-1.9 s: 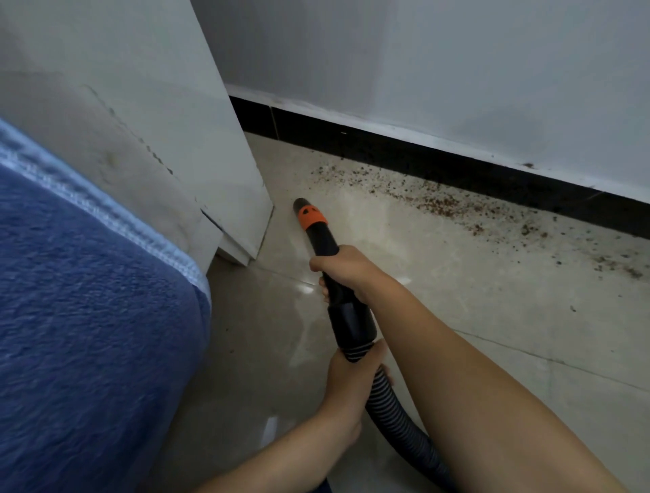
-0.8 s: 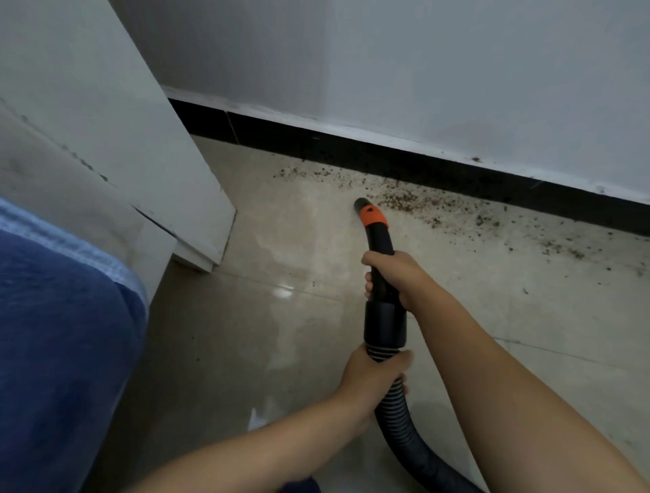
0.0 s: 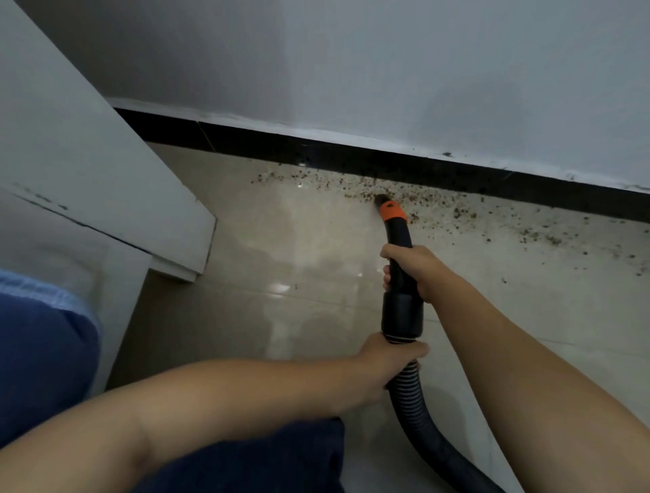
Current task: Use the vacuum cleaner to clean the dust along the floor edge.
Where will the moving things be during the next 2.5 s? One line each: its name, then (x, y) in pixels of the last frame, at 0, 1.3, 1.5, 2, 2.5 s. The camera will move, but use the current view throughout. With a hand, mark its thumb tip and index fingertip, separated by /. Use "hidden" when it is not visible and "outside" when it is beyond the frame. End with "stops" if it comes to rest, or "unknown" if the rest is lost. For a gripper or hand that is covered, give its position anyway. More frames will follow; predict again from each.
black vacuum hose with orange-collared nozzle: (402, 310) (382, 313) (370, 315) (371, 295) (366, 299)
left hand: (427, 348)/(419, 349) (408, 348)/(402, 347) (398, 347)/(393, 345) (393, 327)/(390, 328) (392, 329)/(388, 328)
right hand: (377, 258)/(384, 260) (353, 257)/(361, 257) (337, 260)/(344, 259) (345, 243)/(353, 241) (331, 248)/(337, 245)

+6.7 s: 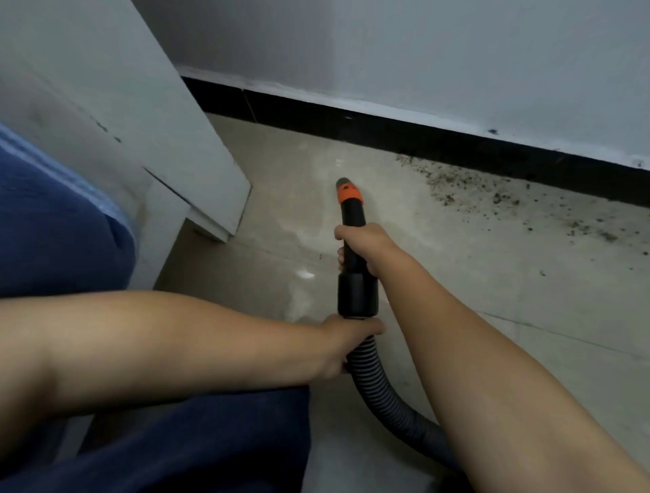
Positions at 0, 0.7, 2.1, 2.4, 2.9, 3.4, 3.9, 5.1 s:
black vacuum hose with orange-collared nozzle: (357, 291) (486, 364) (458, 318) (485, 312) (438, 299) (482, 296) (423, 281) (426, 264)
left hand: (384, 328)/(376, 329) (503, 411)/(490, 400) (474, 359)/(469, 355) (499, 352)/(491, 347) (462, 333)/(452, 326) (496, 334)/(488, 331) (445, 313)/(435, 308) unknown
right hand: (334, 238)/(341, 238) (475, 298)/(481, 301) (446, 256)/(452, 258) (477, 252)/(482, 256) (420, 240)/(426, 241) (472, 239)/(479, 241) (404, 225)/(410, 226) (398, 211)/(403, 211)

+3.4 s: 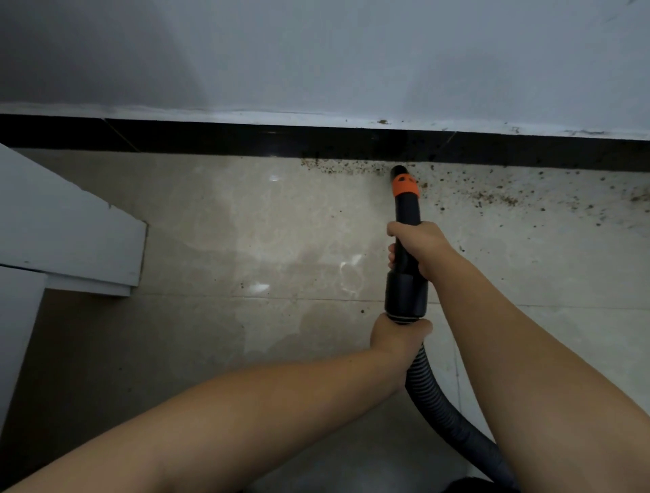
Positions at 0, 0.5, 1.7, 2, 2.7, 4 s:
black vacuum hose with orange-collared nozzle: (406, 291) (347, 290) (347, 271) (370, 286) (491, 401) (512, 341)
left hand: (426, 327)/(419, 325) (374, 318)/(366, 314) unknown
right hand: (385, 235)/(393, 235) (315, 236)/(322, 235) (306, 222)/(313, 221) (334, 232)/(341, 231) (466, 326)/(475, 330) (481, 275)/(488, 276)

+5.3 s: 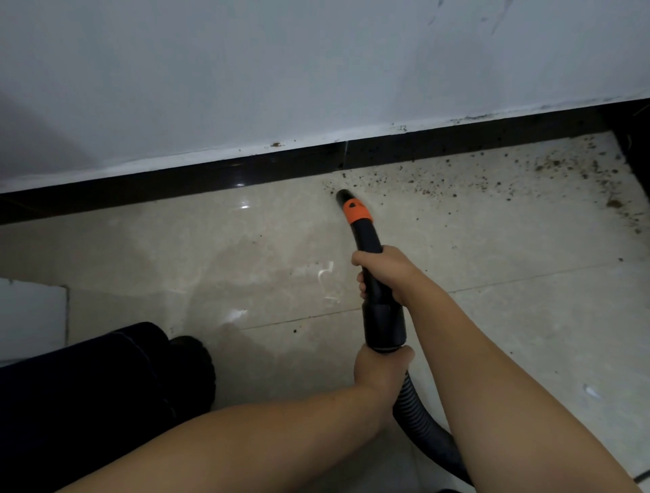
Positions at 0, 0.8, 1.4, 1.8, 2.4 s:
black vacuum hose with orange-collared nozzle: (384, 321) (388, 316) (377, 282) (368, 303) (430, 326)
left hand: (407, 354)/(403, 352) (414, 348)/(410, 347) (394, 316)/(387, 315) (393, 335)/(390, 333) (451, 366)/(441, 363)
right hand: (352, 264)/(357, 264) (349, 261)/(355, 260) (360, 228)/(366, 230) (330, 251)/(337, 250) (407, 264)/(415, 267)

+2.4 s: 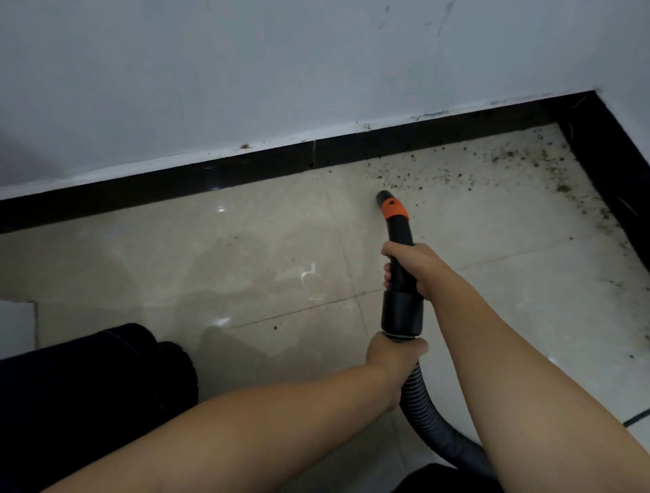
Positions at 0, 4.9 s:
black vacuum hose with orange-collared nozzle: (402, 310) (467, 261)
right hand: (378, 254)/(385, 257) (437, 210)/(445, 215)

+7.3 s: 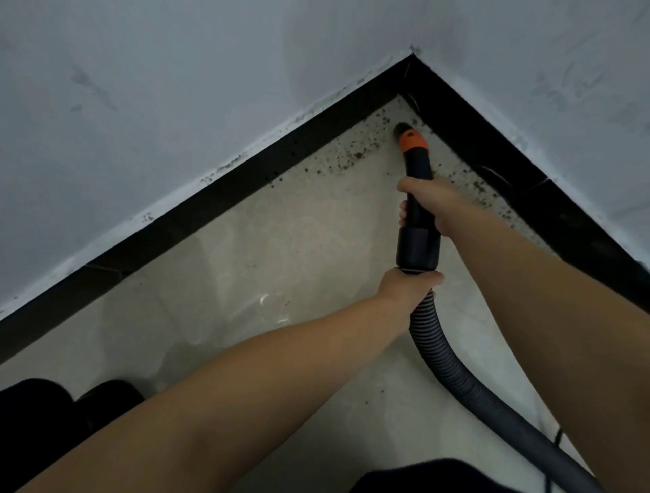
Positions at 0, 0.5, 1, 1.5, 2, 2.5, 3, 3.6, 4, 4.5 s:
black vacuum hose with orange-collared nozzle: (418, 247) (435, 208) (398, 258) (354, 308) (412, 275) (443, 244) (420, 268) (461, 368) (395, 312) (372, 280)
left hand: (442, 280)/(432, 280) (462, 237)/(447, 244) (431, 284)/(418, 285) (394, 329)/(388, 334) (439, 307)/(430, 308) (478, 271)/(464, 276) (464, 298)/(451, 297) (489, 415)/(472, 409) (422, 357)/(412, 354) (377, 327)/(367, 321)
right hand: (395, 190)/(403, 192) (403, 159)/(412, 160) (356, 206)/(362, 205) (298, 260)/(304, 254) (377, 219)/(386, 218) (394, 194)/(403, 192) (359, 224)/(366, 221) (440, 293)/(449, 293) (379, 247)/(389, 246) (381, 219)/(393, 225)

